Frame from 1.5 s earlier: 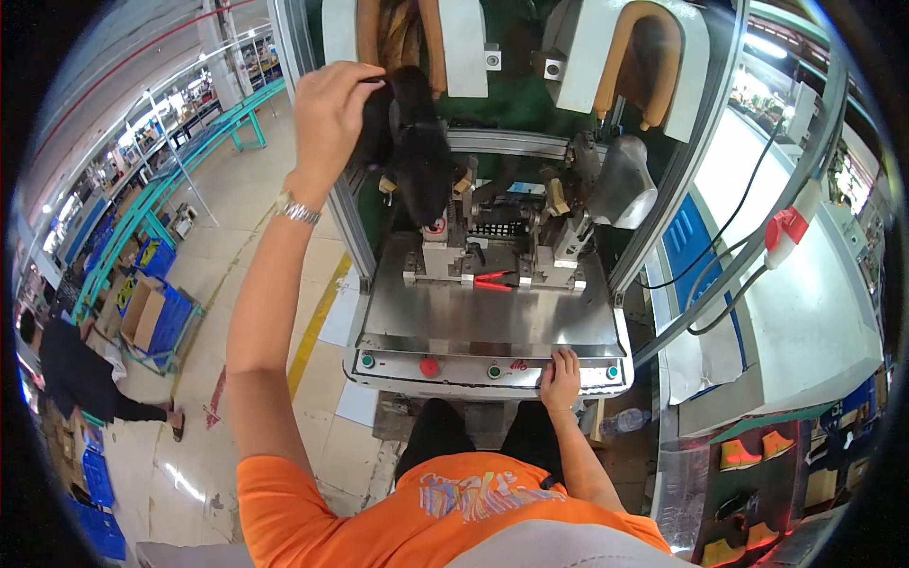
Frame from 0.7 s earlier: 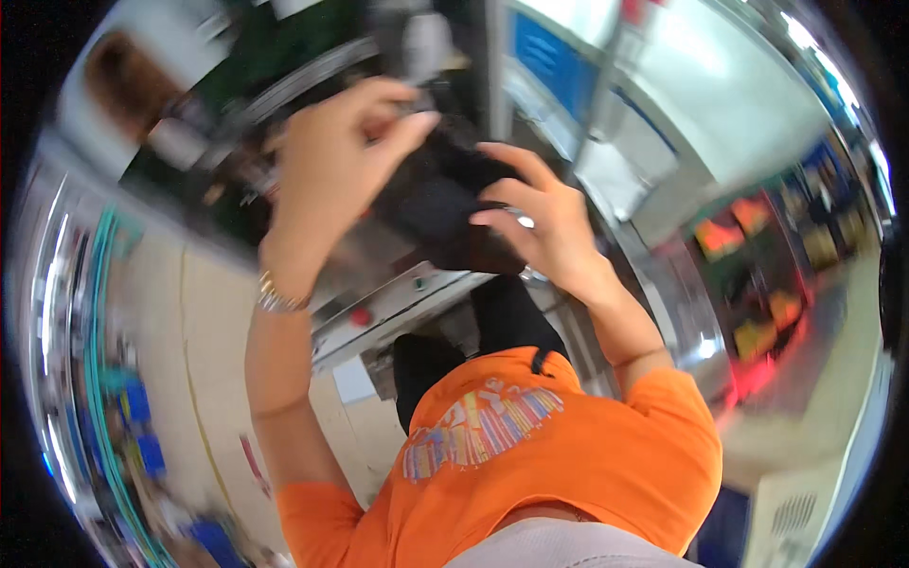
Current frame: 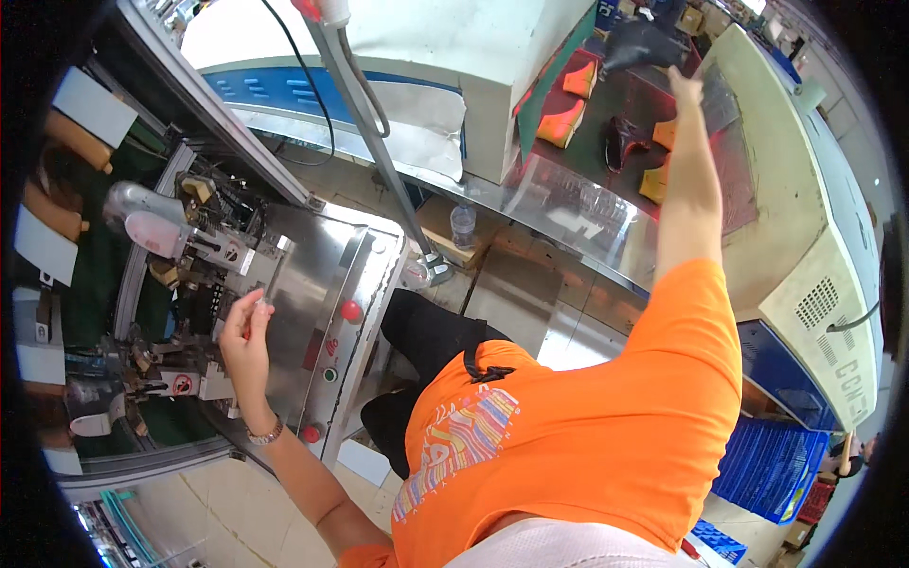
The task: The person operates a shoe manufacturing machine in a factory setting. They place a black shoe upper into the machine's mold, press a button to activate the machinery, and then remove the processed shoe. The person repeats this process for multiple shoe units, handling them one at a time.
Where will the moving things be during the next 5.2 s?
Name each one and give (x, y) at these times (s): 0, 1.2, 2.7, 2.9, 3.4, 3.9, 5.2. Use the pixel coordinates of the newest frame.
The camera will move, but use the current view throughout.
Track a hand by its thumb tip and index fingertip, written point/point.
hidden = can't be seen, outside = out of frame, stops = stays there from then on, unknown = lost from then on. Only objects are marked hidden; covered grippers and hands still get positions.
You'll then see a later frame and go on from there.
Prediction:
black shoe upper: (642, 47) (600, 86) stops
left hand: (261, 307)/(262, 296) (345, 339)/(326, 329) (351, 346)/(331, 328) (350, 346)/(330, 327) (339, 344)/(318, 336) (346, 348)/(322, 338) (349, 334)/(327, 326)
right hand: (666, 66)/(686, 74) (382, 220)/(383, 219) (387, 220)/(388, 220) (386, 220)/(388, 221) (377, 227)/(380, 226) (375, 230)/(379, 230) (385, 219)/(388, 220)

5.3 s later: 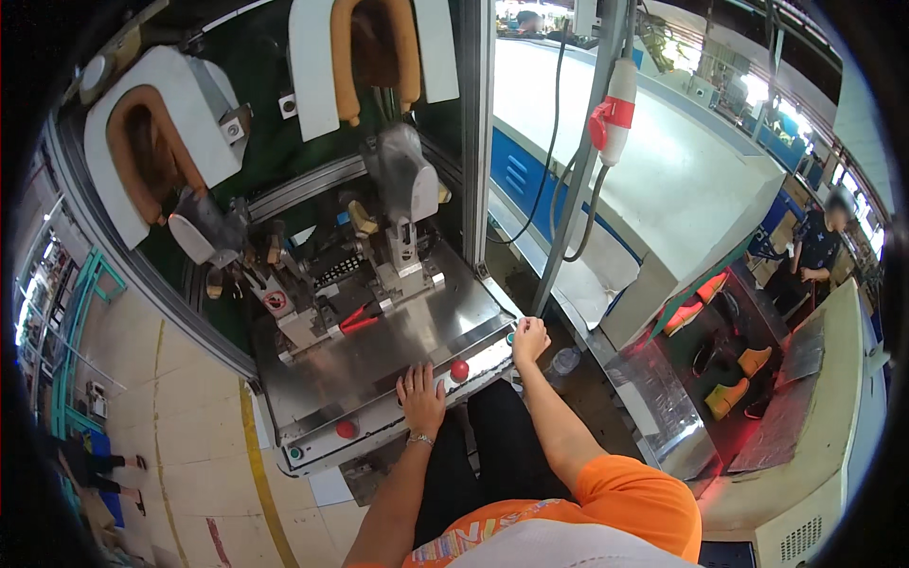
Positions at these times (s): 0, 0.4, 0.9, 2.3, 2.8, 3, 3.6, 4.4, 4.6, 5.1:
white sheet with a shiny printed back: (595, 275) (595, 275) (595, 275) (595, 275) (595, 275) (595, 275) (595, 275) (595, 270) (591, 266) (610, 295)
right hand: (523, 320)/(524, 322) (525, 317)/(526, 319) (523, 317)/(525, 320) (526, 313)/(530, 314) (518, 318)/(521, 321) (515, 319)/(519, 319) (515, 318)/(519, 319) (599, 299)/(612, 309) (598, 294)/(607, 303) (634, 317)/(638, 309)

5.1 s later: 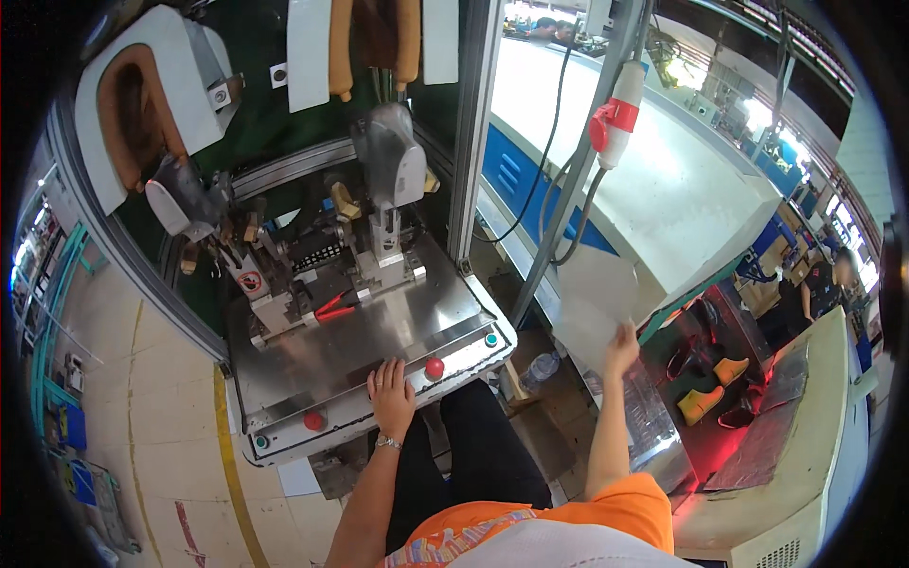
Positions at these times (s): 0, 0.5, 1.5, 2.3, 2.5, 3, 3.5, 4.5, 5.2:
white sheet with a shiny printed back: (596, 302) (510, 362) (306, 466) (342, 457) (357, 453) (329, 441) (303, 487) (330, 471) (319, 468)
left hand: (408, 382)/(400, 362) (446, 386)/(420, 353) (256, 405)/(264, 397) (304, 385)/(311, 382) (316, 388)/(315, 385) (304, 445)/(264, 440) (271, 418)/(274, 415) (279, 425)/(276, 432) (262, 429)/(262, 430)
right hand: (618, 327)/(623, 319) (586, 366)/(586, 353) (444, 396)/(434, 396) (440, 405)/(433, 401) (439, 400)/(428, 401) (418, 375)/(400, 361) (392, 301)/(378, 292) (426, 428)/(423, 430) (425, 429)/(424, 431)

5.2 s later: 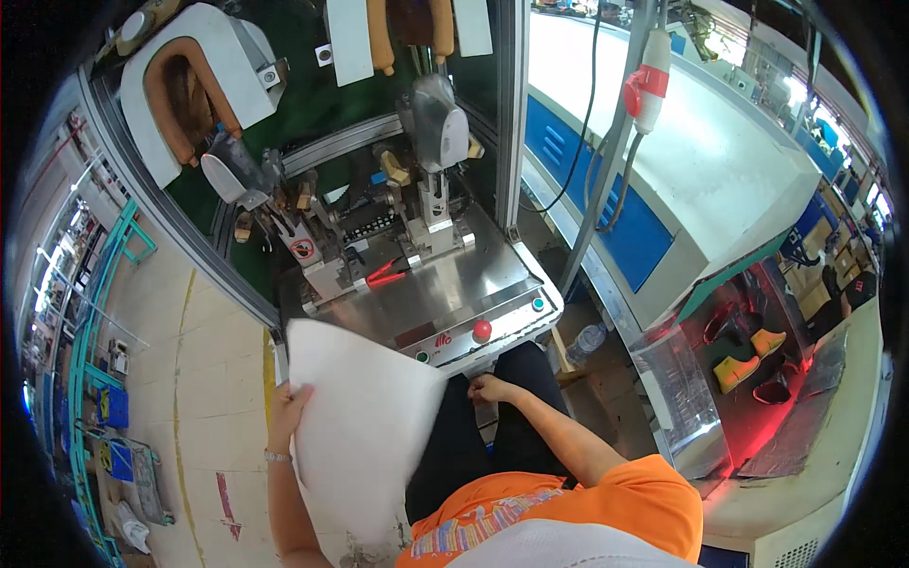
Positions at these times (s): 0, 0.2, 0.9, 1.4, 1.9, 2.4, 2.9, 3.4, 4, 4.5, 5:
white sheet with a shiny printed back: (362, 422) (326, 430) (341, 409) (325, 409) (233, 377) (371, 399) (363, 400) (364, 411) (378, 394) (366, 396) (347, 419)
left hand: (309, 390)/(309, 391) (285, 389)/(291, 389) (286, 378)/(287, 375) (278, 369)/(284, 366) (282, 349)/(287, 345) (319, 355)/(315, 357) (319, 362)/(321, 362) (315, 352)/(319, 356) (323, 360)/(321, 368) (314, 366)/(318, 368) (298, 365)/(298, 377)

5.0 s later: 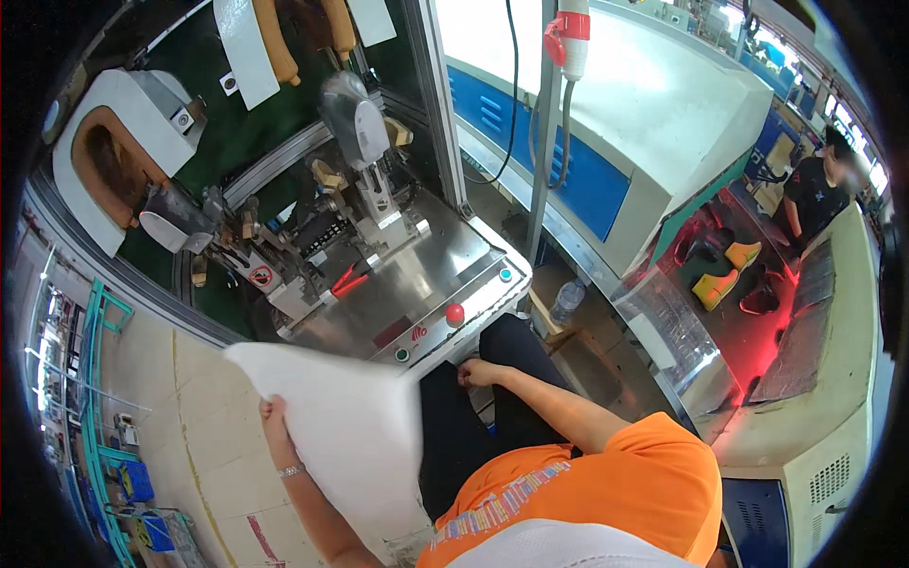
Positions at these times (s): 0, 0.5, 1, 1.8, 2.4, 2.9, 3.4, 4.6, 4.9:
white sheet with a shiny printed back: (345, 433) (255, 455) (387, 431) (367, 414) (310, 455) (387, 408) (371, 403) stops
left hand: (285, 392)/(289, 404) (279, 394)/(284, 392) (347, 423)/(339, 411) (321, 406)/(305, 403) (306, 404)/(313, 391) (332, 388)/(327, 381) (337, 381)/(322, 366) (327, 389)/(317, 381) (323, 396)/(313, 387)
right hand: (464, 383)/(461, 384) (464, 384)/(462, 384) (464, 382)/(463, 384) (475, 373)/(472, 375) (475, 371)/(469, 371) (470, 366)/(461, 361) (475, 372)/(469, 368) (472, 370)/(463, 363) (473, 369)/(470, 368)

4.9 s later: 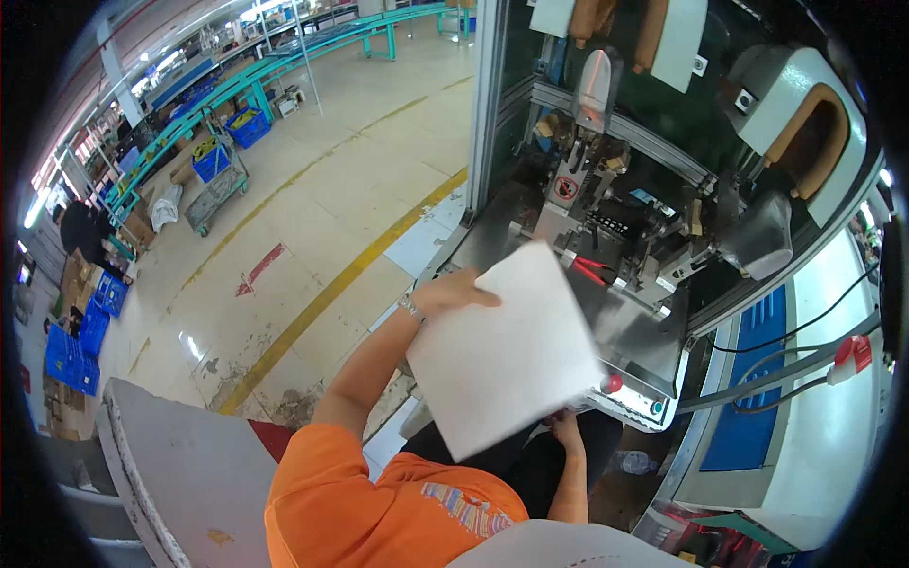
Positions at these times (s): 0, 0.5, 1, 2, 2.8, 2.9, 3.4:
white sheet with a shiny printed back: (504, 352) (495, 347) (470, 332) (480, 341) (516, 352) (520, 344) (511, 355)
left hand: (494, 302)/(488, 283) (473, 295)/(471, 279) (500, 299)/(505, 290) (486, 299)/(481, 286) (493, 274)/(504, 275) (496, 279)/(503, 276) (500, 294)/(497, 278)

